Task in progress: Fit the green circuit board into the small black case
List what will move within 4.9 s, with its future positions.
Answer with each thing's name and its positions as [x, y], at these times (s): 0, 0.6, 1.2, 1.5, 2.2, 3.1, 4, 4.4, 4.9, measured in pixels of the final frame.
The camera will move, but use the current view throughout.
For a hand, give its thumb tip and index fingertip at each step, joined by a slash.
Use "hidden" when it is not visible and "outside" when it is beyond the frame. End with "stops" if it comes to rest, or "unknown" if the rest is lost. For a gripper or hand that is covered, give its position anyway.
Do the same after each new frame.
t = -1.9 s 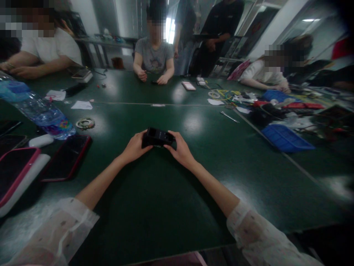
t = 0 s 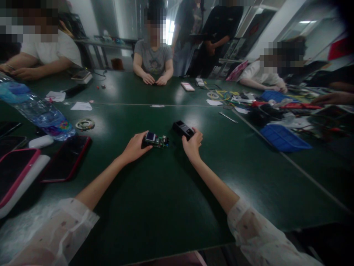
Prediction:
small black case: [183, 131] [182, 130] [181, 131] [182, 131] [171, 126] [156, 139] stops
left hand: [151, 147]/[149, 132] [151, 147]/[149, 132] [151, 147]/[149, 132] [151, 147]/[149, 132] [151, 146]/[150, 132] [153, 148]/[144, 124] [152, 147]/[148, 128] stops
right hand: [185, 137]/[192, 128] [184, 137]/[188, 130] [183, 138]/[187, 131] [184, 138]/[188, 131] [176, 137]/[181, 128] [165, 144]/[166, 131] [165, 144]/[165, 133] [166, 142]/[166, 131] [161, 147]/[167, 129]

